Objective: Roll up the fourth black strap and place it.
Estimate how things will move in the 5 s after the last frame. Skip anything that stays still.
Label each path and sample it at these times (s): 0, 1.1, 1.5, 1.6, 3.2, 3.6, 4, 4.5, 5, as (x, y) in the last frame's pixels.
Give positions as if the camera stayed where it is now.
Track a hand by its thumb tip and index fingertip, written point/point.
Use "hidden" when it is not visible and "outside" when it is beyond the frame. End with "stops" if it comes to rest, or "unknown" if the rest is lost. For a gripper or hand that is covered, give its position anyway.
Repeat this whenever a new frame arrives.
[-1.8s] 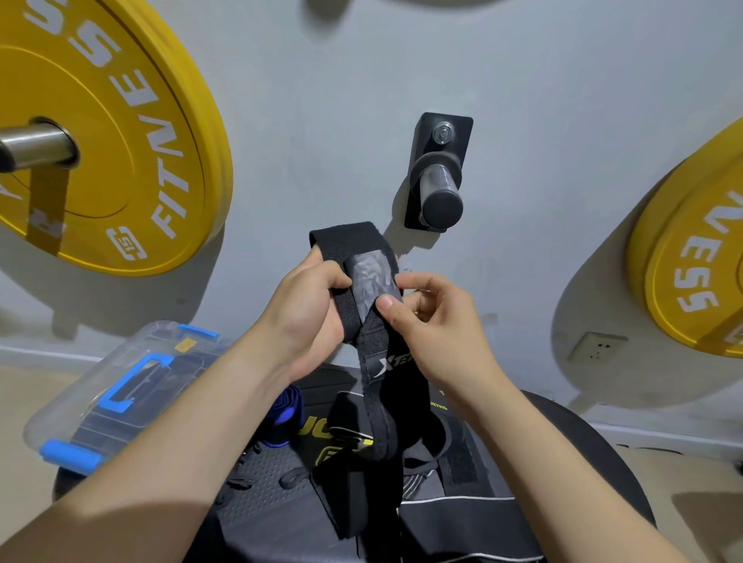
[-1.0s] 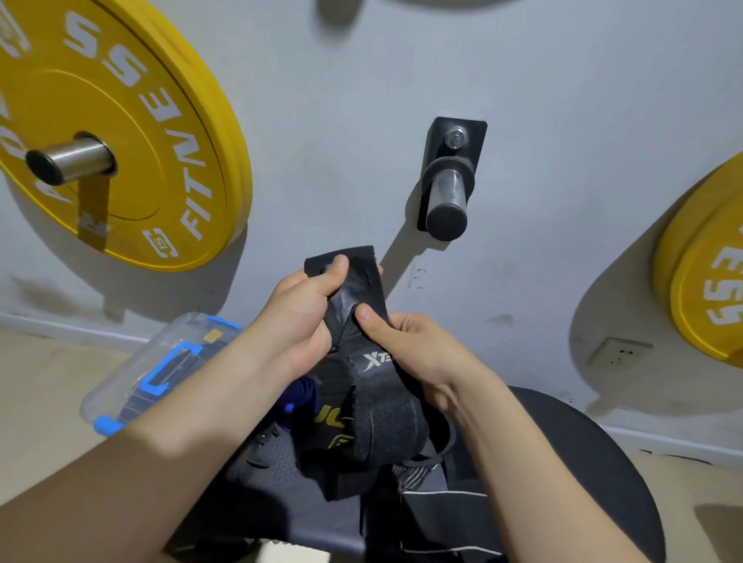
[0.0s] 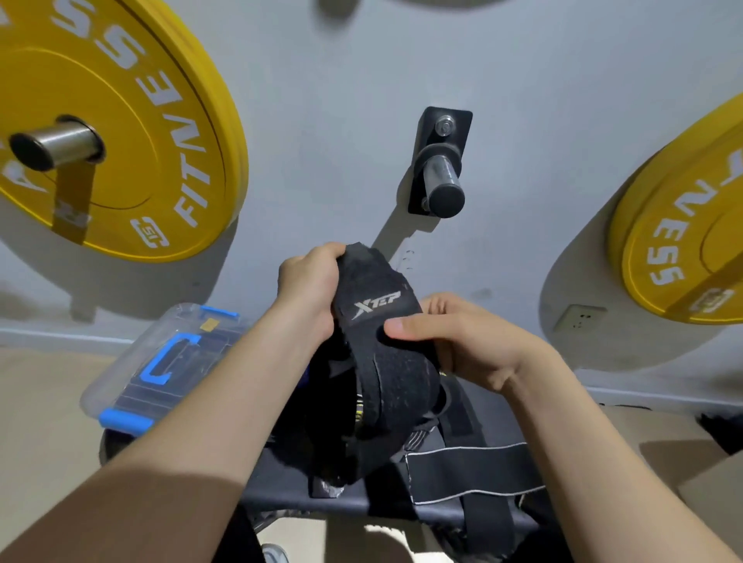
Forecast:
black XTEP strap: (377, 342) (368, 329) (393, 304) (392, 334) (413, 396) (408, 362) (402, 351) (391, 340) (383, 348)
left hand: (348, 256)/(351, 262) (383, 264)/(387, 259) (376, 246)/(383, 267) (371, 253)/(367, 278) (364, 357)/(365, 355) (384, 300)/(392, 300) (373, 275)/(387, 283) (377, 278)/(397, 268) (375, 235)/(381, 251)
right hand: (386, 327)/(379, 344) (400, 263)/(390, 271) (415, 303)/(404, 304) (415, 342)/(405, 341) (407, 356)/(409, 346) (410, 296)/(408, 318) (414, 271)/(403, 298) (409, 257)/(409, 272) (384, 262)/(396, 277)

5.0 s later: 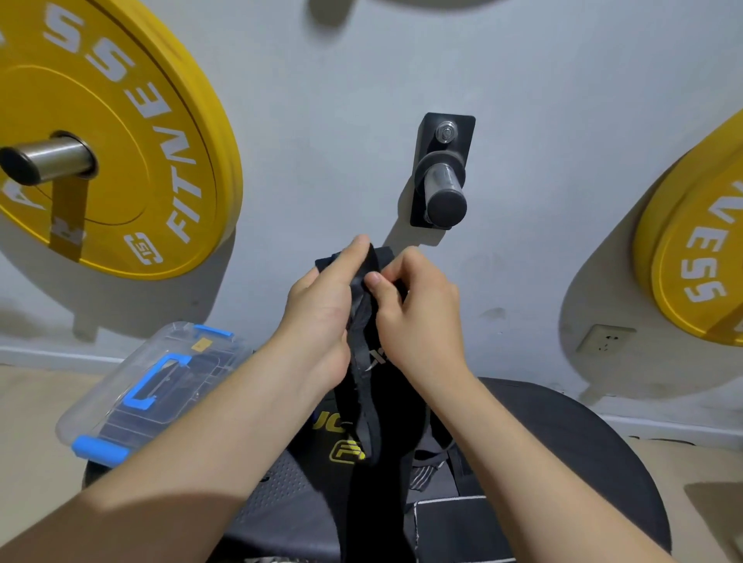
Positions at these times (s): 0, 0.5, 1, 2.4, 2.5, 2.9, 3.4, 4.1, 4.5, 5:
black XTEP strap: (374, 371) (353, 373) (356, 393) (357, 410) (349, 394) (346, 390) (346, 356) (363, 354) (348, 331) (370, 335)
left hand: (365, 245)/(373, 262) (338, 240)/(332, 259) (340, 271)/(339, 277) (340, 322)/(340, 318) (330, 303)/(327, 303) (312, 286)/(313, 298) (305, 299)/(325, 302) (354, 314)/(348, 338) (349, 291)/(346, 280) (363, 302)/(370, 300)
right hand: (376, 274)/(389, 290) (329, 283)/(357, 303) (351, 285)/(367, 326) (340, 403)/(336, 419) (357, 482)/(352, 459) (363, 402)/(361, 437) (361, 368)/(355, 374) (379, 316)/(367, 301) (368, 322)/(381, 320) (385, 297)/(387, 303)

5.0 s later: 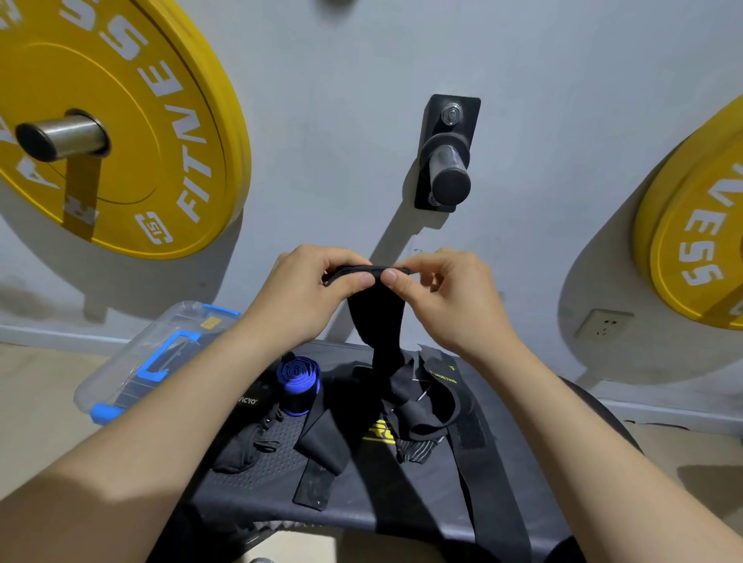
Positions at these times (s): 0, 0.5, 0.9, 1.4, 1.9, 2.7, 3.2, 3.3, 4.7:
black XTEP strap: (376, 308) (374, 319) (381, 319) (384, 320) (389, 317) (384, 316) (382, 321) (381, 321) (385, 300)
left hand: (370, 275)/(376, 274) (364, 265)/(369, 261) (370, 272)/(354, 280) (370, 255)/(378, 278) (375, 262)/(360, 275) (376, 274)/(380, 246) (383, 263)/(387, 267) (374, 258)/(380, 265) (375, 266)/(367, 264)
right hand: (391, 271)/(392, 277) (389, 274)/(387, 255) (387, 279)/(389, 263) (394, 280)/(401, 272) (396, 271)/(395, 261) (392, 267)/(387, 266) (404, 254)/(391, 274) (400, 255)/(390, 277) (383, 281)/(392, 251)

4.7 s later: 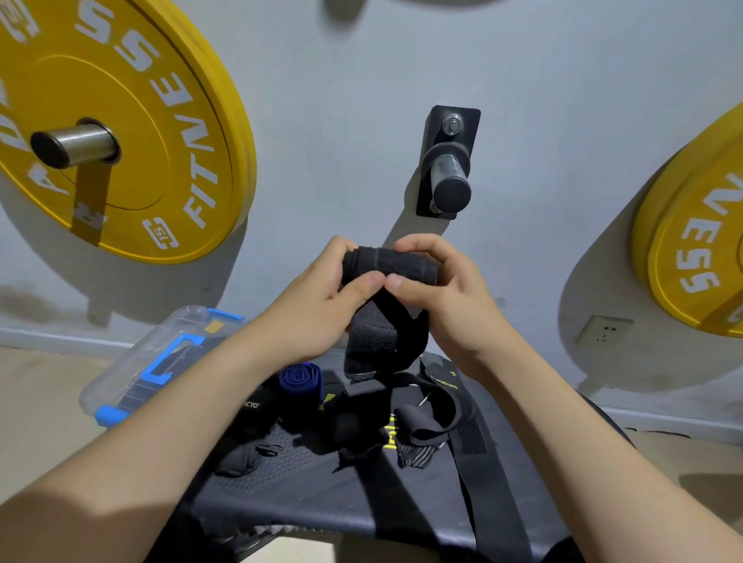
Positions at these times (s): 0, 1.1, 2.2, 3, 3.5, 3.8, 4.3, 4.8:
black XTEP strap: (387, 304) (377, 298) (377, 288) (379, 309) (383, 299) (372, 283) (376, 287) (401, 330)
left hand: (377, 271)/(369, 270) (368, 240)/(382, 248) (373, 300)/(378, 256) (391, 285)/(388, 252) (383, 277)/(370, 250) (371, 257)/(367, 244) (362, 288)/(357, 267) (353, 315)/(373, 305)
right hand: (385, 285)/(394, 257) (391, 270)/(391, 256) (388, 302)/(367, 278) (398, 246)/(366, 277) (392, 251)/(367, 261) (382, 266)/(393, 242) (390, 285)/(411, 256) (393, 300)/(381, 305)

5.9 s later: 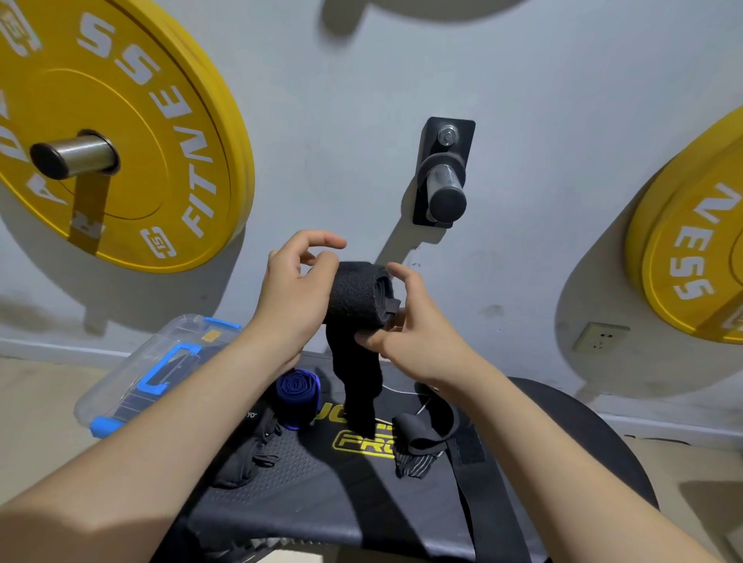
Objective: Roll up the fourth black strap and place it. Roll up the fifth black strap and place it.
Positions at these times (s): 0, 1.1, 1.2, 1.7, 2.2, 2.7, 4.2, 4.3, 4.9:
black XTEP strap: (358, 302) (360, 310) (370, 317) (383, 325) (349, 351) (299, 443) (289, 438) stops
left hand: (333, 253)/(352, 245) (347, 279)/(378, 289) (363, 268)/(386, 302) (394, 339)/(390, 277) (365, 331)/(352, 330) (284, 452)/(316, 425) outside outside (412, 474)/(415, 493)
right hand: (361, 334)/(378, 272) (385, 303)/(385, 297) (389, 294)/(403, 311) (381, 297)/(353, 306) (355, 300)/(349, 312) (399, 462)/(412, 465) outside outside outside/(404, 554)

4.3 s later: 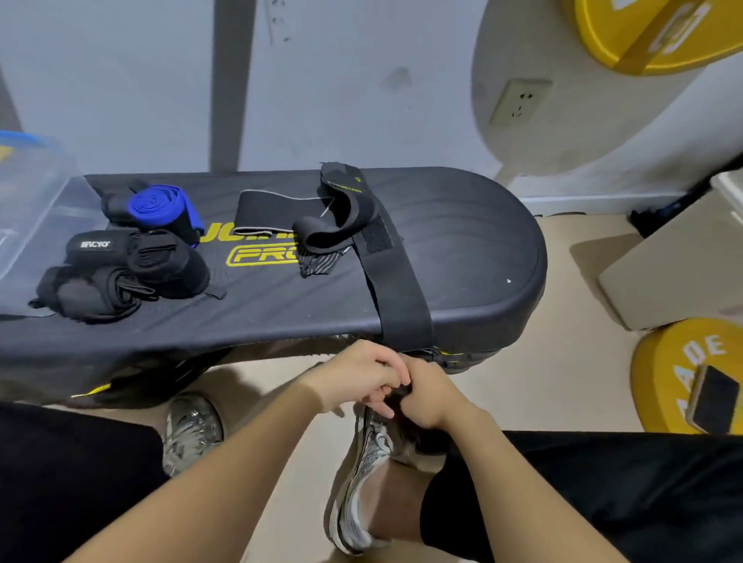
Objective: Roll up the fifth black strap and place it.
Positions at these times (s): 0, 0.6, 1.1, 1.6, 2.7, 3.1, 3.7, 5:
black strap with white edges: (401, 406) (291, 331) (253, 303) (248, 328) (184, 317) outside outside (118, 192)
black strap with white edges and striped end: (276, 214) (276, 214) (276, 214) (276, 214) (283, 170) (305, 191) (211, 17) (227, 10)
black strap with yellow lettering: (371, 236) (371, 236) (371, 236) (344, 219) (391, 241) stops
left hand: (394, 382)/(406, 388) (272, 247)/(278, 266) (230, 205)/(244, 217) (289, 242)/(291, 263) (261, 150)/(268, 146) outside (149, 48)/outside outside
right hand: (406, 399)/(387, 383) (288, 338)/(280, 326) (327, 379)/(325, 385) (335, 240)/(356, 237) (260, 192)/(257, 107) outside outside (277, 80)/(273, 90)

